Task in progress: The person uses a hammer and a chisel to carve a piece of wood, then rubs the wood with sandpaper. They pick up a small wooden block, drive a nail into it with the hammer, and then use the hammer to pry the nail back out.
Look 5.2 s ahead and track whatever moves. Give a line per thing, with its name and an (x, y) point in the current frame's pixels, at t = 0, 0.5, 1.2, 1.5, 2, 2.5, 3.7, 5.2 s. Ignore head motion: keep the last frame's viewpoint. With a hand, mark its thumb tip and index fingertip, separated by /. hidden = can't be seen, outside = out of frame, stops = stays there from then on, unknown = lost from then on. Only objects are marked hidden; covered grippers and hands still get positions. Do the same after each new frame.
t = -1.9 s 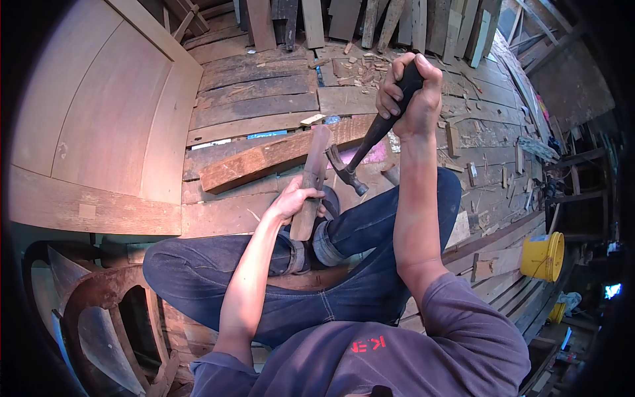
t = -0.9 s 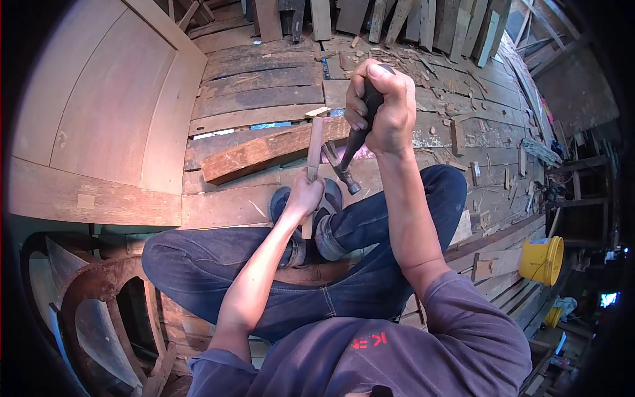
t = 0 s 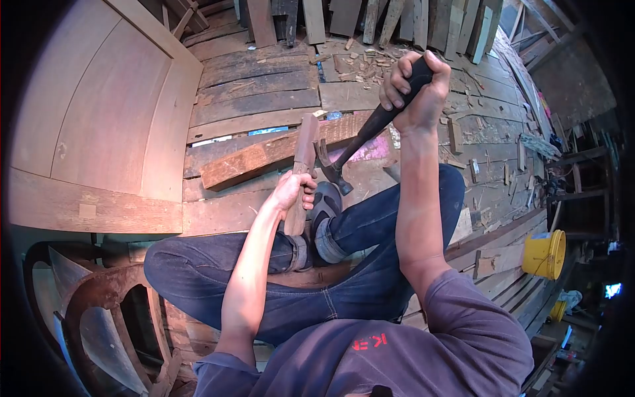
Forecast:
claw hammer with black handle: (369, 131) (382, 134) (372, 135) (385, 138) (363, 139) (329, 149) (324, 157) (285, 160)
flat wooden stick with holes: (302, 171) (308, 175) (308, 175) (311, 179) (308, 175) (302, 173) (302, 172) (299, 220)
left hand: (312, 184)/(313, 177) (316, 191)/(318, 184) (318, 190)/(319, 186) (319, 196)/(321, 190) (316, 189)/(319, 187) (310, 184)/(311, 186) (311, 182)/(312, 189) (302, 173)/(303, 180)
right hand: (432, 53)/(409, 73) (445, 53)/(422, 72) (428, 54)/(404, 75) (453, 55)/(428, 75) (406, 60)/(383, 85) (339, 81)/(329, 105) (322, 95)/(316, 118) (263, 158)/(275, 154)

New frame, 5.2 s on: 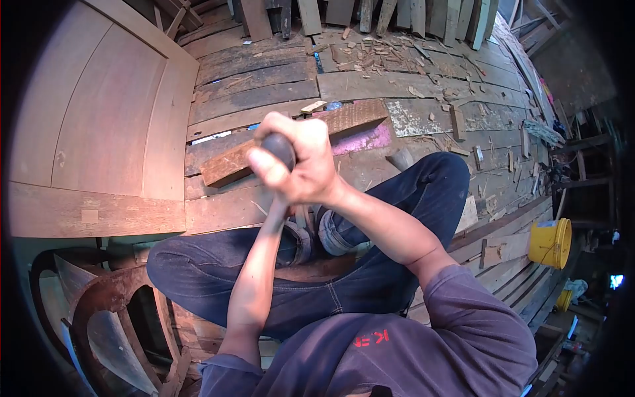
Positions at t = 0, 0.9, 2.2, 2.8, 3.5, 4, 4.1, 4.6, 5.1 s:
claw hammer with black handle: (278, 154) (385, 126) (382, 118) (373, 110) (395, 118) (397, 120) (399, 120) (407, 119) (410, 119)
flat wooden stick with holes: (301, 213) (296, 155) (308, 165) (303, 163) (309, 166) (311, 165) stops
left hand: (302, 165)/(303, 172) (282, 134)/(308, 153) (321, 170)/(322, 175) (314, 172)/(315, 168) (316, 184)/(318, 177) (318, 184)/(323, 176) stops
right hand: (255, 153)/(267, 148) (465, 36)/(435, 64) (473, 42)/(447, 58) (459, 39)/(433, 57) (485, 45)/(461, 63) (483, 45)/(456, 67) (479, 42)/(451, 65) (488, 46)/(459, 69) unknown

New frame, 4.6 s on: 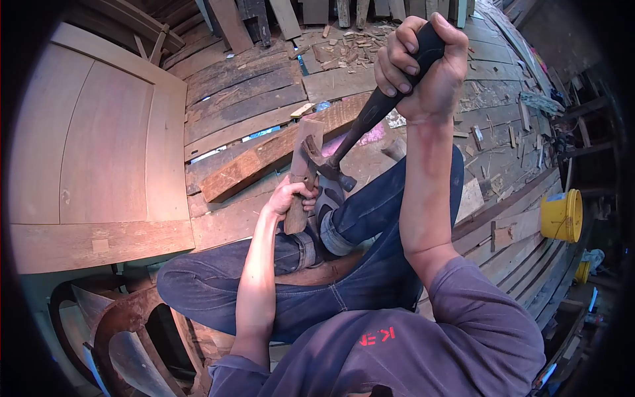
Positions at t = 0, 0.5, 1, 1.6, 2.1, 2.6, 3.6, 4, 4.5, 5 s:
claw hammer with black handle: (369, 116) (372, 115) (376, 115) (376, 119) (381, 120) (367, 110) (353, 113) (348, 116) (348, 119) (343, 116)
flat wooden stick with holes: (302, 174) (302, 173) (305, 175) (304, 176) (305, 176) (302, 173) (296, 171) (292, 173) (289, 174) (286, 174)
left hand: (308, 192)/(313, 183) (308, 193)/(313, 183) (312, 194)/(318, 186) (312, 195)/(318, 187) (311, 197)/(318, 187) (316, 179)/(317, 182) (322, 176)/(315, 175) (319, 175)/(310, 175) (318, 176)/(311, 180) (312, 176)/(307, 180)

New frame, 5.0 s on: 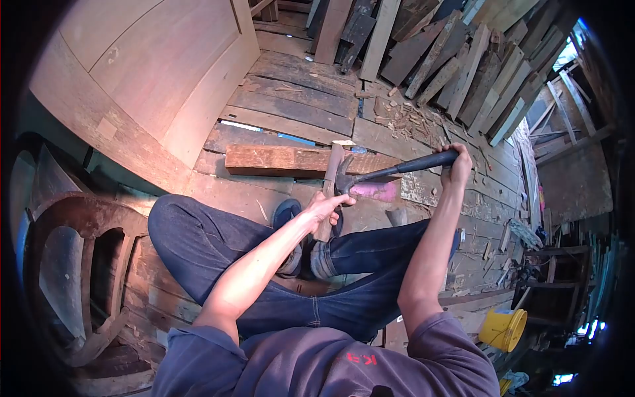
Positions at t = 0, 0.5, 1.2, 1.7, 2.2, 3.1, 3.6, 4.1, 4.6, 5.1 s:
claw hammer with black handle: (395, 170) (407, 191) (450, 243) (429, 286) (422, 282) (418, 269) (415, 269) (402, 272) (358, 274) (354, 244)
flat wooden stick with holes: (329, 187) (349, 188) (373, 201) (353, 191) (355, 175) (317, 138) (315, 141) (317, 141) (321, 147) (325, 144)
left hand: (352, 200)/(341, 201) (367, 205)/(357, 202) (369, 217)/(369, 215) (353, 207)/(354, 206) (340, 196)/(360, 188) (301, 147)/(310, 145) (297, 152)/(305, 152) (290, 156)/(299, 156) (292, 159)/(300, 161) (318, 152)/(323, 155)
right hand: (459, 143)/(453, 145) (443, 208)/(457, 202) (449, 255)/(459, 255) (419, 287)/(430, 295) (420, 288)/(425, 300) (419, 293)/(418, 307) (415, 292)/(416, 306) (405, 298)/(409, 309) (371, 300)/(378, 311) (363, 268)/(363, 279)

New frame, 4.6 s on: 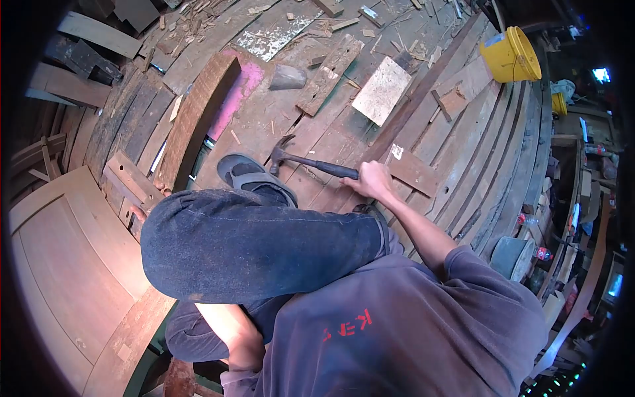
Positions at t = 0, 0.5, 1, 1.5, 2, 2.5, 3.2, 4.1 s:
claw hammer with black handle: (316, 165) (292, 138) (214, 158) stops
flat wooden stick with holes: (137, 187) (136, 179) (136, 176) (141, 180) (141, 182) (142, 181) (158, 165) (125, 208)
short weathered wooden plank: (329, 74) (329, 74) (336, 71) (337, 43) (355, 29) (352, 22) (233, 48) (233, 48)
left hand: (137, 234)/(148, 210) (137, 197)/(151, 176) (135, 181)/(151, 160) (135, 200)/(152, 178) (133, 203)/(145, 180) (137, 201)/(148, 178) (146, 189)/(174, 174) (132, 207)/(134, 214)
right hand: (345, 182)/(365, 180) (305, 163)/(322, 164) (306, 96)/(343, 79) (312, 57)/(350, 53) (356, 27)/(364, 34) (351, 27)/(361, 30) (274, 114)/(274, 113) (96, 159)/(101, 158)

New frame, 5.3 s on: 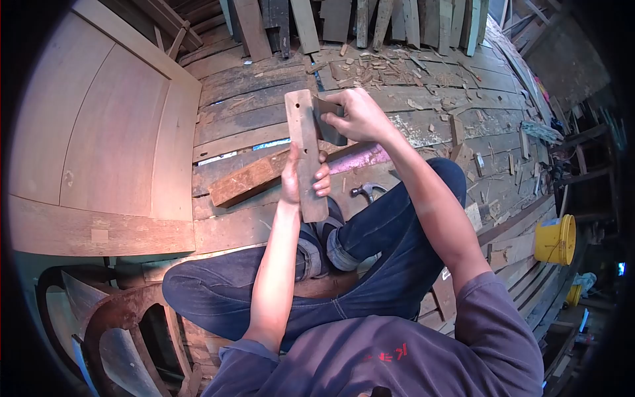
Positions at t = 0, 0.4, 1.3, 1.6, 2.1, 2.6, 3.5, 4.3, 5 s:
flat wooden stick with holes: (307, 156) (301, 158) (296, 154) (294, 154) (291, 154) (299, 154) (299, 146) (304, 153) (311, 152)
sheet of sandpaper: (329, 121) (335, 123) (314, 117) (314, 115) (312, 104) (318, 102) (315, 113) (334, 133) (341, 136)
left hand: (287, 142)/(320, 159) (288, 141)/(314, 150) (292, 139)/(303, 151) (291, 136)/(301, 149) (292, 139)/(295, 151) (302, 137)/(303, 147) (298, 137)/(302, 146) (310, 165)/(289, 141) (316, 166)/(303, 150)
right hand: (328, 117)/(327, 110) (330, 114)/(327, 108) (322, 137)/(321, 84) (318, 139)/(311, 96) (315, 128)/(311, 116) (319, 116)/(321, 110) (320, 108)/(331, 79) (325, 122)/(328, 121) (332, 125)/(338, 124)

